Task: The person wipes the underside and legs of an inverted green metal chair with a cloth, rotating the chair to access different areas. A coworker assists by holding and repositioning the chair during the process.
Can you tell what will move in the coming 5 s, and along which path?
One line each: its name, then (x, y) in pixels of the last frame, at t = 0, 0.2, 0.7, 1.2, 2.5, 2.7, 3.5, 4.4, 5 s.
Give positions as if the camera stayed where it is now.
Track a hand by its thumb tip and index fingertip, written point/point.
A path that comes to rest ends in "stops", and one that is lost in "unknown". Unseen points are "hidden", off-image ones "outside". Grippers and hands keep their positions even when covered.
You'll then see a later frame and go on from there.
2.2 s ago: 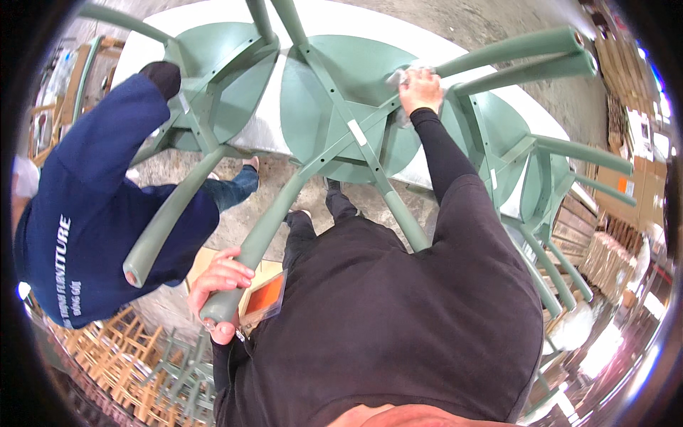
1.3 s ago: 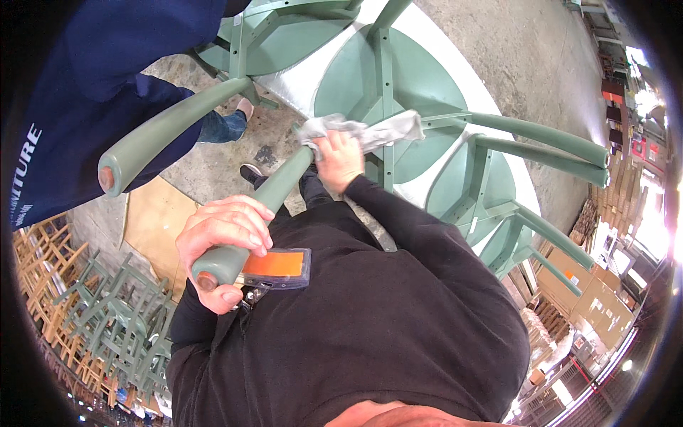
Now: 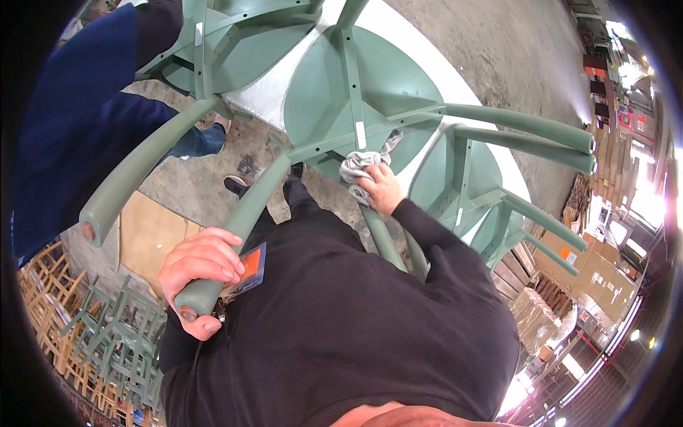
grey wiping cloth: (365, 169) (354, 97) (368, 128) (356, 91) (318, 79) (307, 104) (317, 66) (291, 117) (287, 131)
left hand: (224, 334)/(227, 281) (221, 337)/(226, 281) (227, 330)/(230, 282) (228, 314)/(233, 272) (224, 308)/(231, 266) (223, 310)/(229, 268) (221, 323)/(230, 275) stops
right hand: (364, 192)/(356, 181) (355, 106)/(349, 91) (359, 145)/(356, 131) (327, 110)/(324, 98) (312, 93)/(314, 88) (306, 100)/(318, 98) (323, 60)/(325, 56) (301, 122)/(294, 122) (304, 145)/(298, 134)

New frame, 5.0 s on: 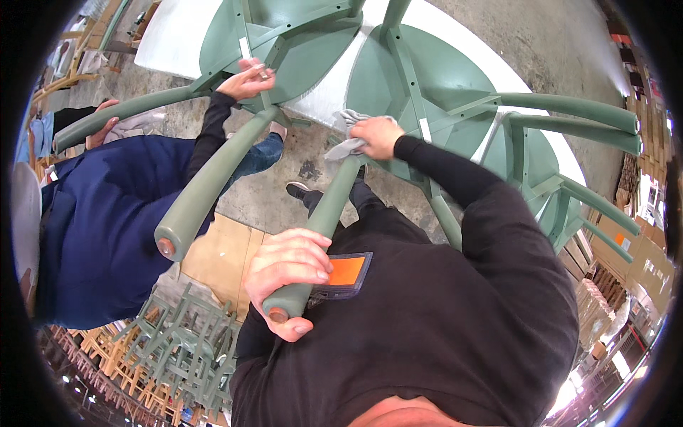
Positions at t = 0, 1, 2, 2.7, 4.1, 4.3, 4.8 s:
grey wiping cloth: (348, 135) (387, 85) (370, 98) (416, 33) (460, 80) (450, 77) (447, 80)
left hand: (315, 329)/(324, 278) (310, 338)/(318, 281) (303, 323)/(309, 267) (295, 318)/(299, 264) (297, 315)/(304, 259) stops
right hand: (367, 147)/(359, 137) (387, 74)/(380, 70) (386, 87)/(391, 71) (395, 46)/(391, 34) (469, 77)/(463, 72) (449, 85)/(458, 80) (460, 82)/(461, 77)

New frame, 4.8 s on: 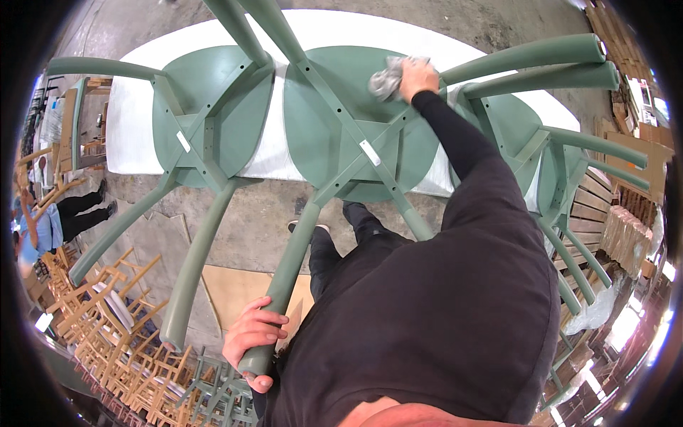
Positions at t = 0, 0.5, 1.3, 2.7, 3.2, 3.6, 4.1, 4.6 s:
grey wiping cloth: (391, 79) (372, 86) (348, 61) (368, 171) (413, 101) (397, 150) (400, 160) (417, 198)
left hand: (272, 382)/(272, 336) (272, 382)/(274, 341) (267, 383)/(271, 343) (262, 378)/(265, 333) (252, 373)/(255, 327) (243, 371)/(249, 327) (248, 373)/(253, 329) (250, 373)/(254, 329)
right hand: (404, 76)/(404, 69) (367, 107)/(369, 98) (338, 86)/(324, 72) (376, 180)/(370, 171) (438, 99)/(451, 94) (393, 158)/(397, 138) (408, 163)/(408, 140) (424, 207)/(416, 192)

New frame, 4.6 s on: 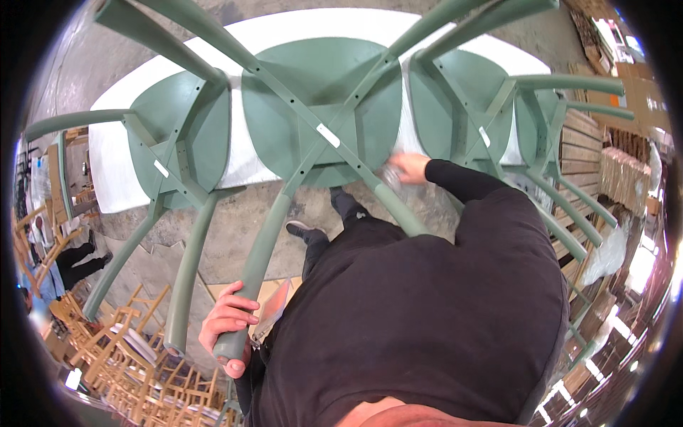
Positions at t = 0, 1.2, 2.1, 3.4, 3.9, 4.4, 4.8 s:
grey wiping cloth: (393, 174) (324, 187) (295, 192) (216, 176) (230, 181) (317, 173) (273, 226)
left hand: (242, 366)/(242, 323) (242, 354)/(251, 308) (240, 353)/(246, 312) (194, 361)/(178, 314) (198, 351)/(176, 305) (237, 365)/(204, 362) (250, 316)/(212, 274)
right hand: (401, 181)/(390, 169) (326, 206)/(336, 189) (299, 208)/(300, 191) (200, 206)/(200, 195) (221, 218)/(226, 204) (288, 250)/(298, 226) (277, 316)/(272, 291)

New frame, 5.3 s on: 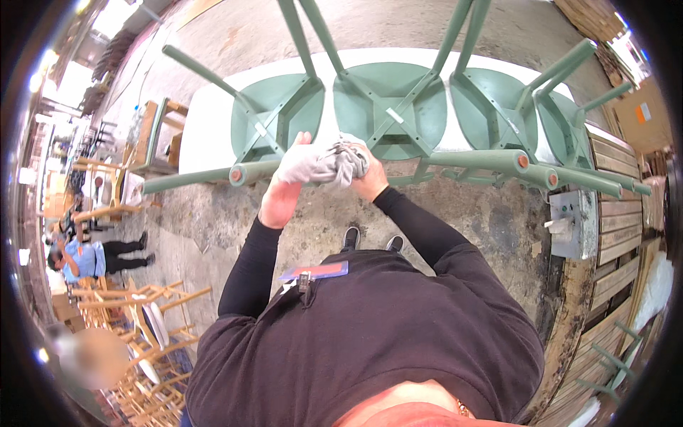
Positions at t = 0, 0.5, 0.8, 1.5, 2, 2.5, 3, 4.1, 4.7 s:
grey wiping cloth: (326, 163) (413, 119) (349, 127) (342, 113) stops
green chair: (566, 130) (566, 130) (566, 130) (566, 130) (566, 130) (566, 130) (577, 141) (593, 123) (631, 146)
left hand: (281, 173)/(303, 136) (284, 167)/(296, 153) (322, 112)/(320, 105) (333, 163)/(327, 172) (482, 197)/(475, 200) (554, 197)/(549, 196) (598, 173)/(593, 160) (564, 200)/(554, 203) (640, 108)/(632, 101)
right hand: (341, 174)/(342, 148) (378, 101)/(384, 76) (339, 124)/(332, 101) (463, 297)/(461, 304) (528, 246)/(524, 250) (545, 308)/(540, 311) (592, 221)/(590, 225) (632, 138)/(633, 139) (661, 167)/(660, 169)

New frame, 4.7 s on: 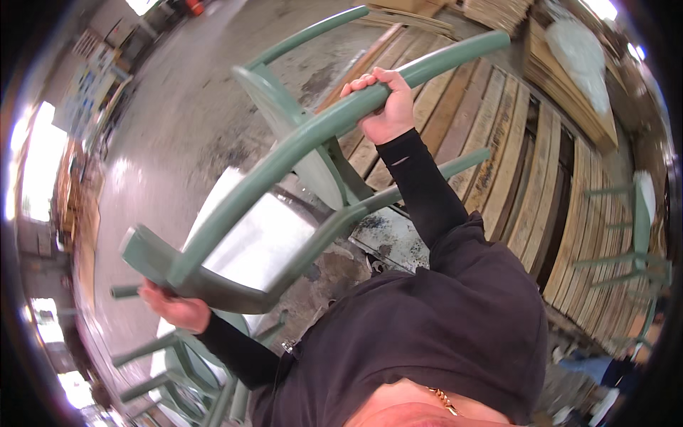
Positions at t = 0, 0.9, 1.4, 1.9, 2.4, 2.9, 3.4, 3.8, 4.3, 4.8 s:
green chair: (299, 149) (422, 30) (417, 25) (430, 25) (427, 19) stops
green chair: (197, 358) (197, 358) (197, 358) (197, 358) (197, 358) (197, 358) (197, 358) (197, 358) (173, 375) (205, 320)
left hand: (140, 292)/(145, 263) outside outside (485, 0)/outside (351, 301)/(346, 304) (349, 403)/(360, 406) (331, 414)/(342, 411) (234, 420)/(245, 408) (220, 392)/(231, 391) (248, 366)/(254, 358)
right hand: (375, 70)/(376, 80) (452, 98)/(444, 79) (445, 86)/(428, 78) (448, 126)/(429, 131) (396, 238)/(406, 248) (345, 333)/(349, 324) (286, 337)/(290, 332) (243, 341)/(260, 346) (244, 348)/(249, 347) (285, 294)/(291, 296)

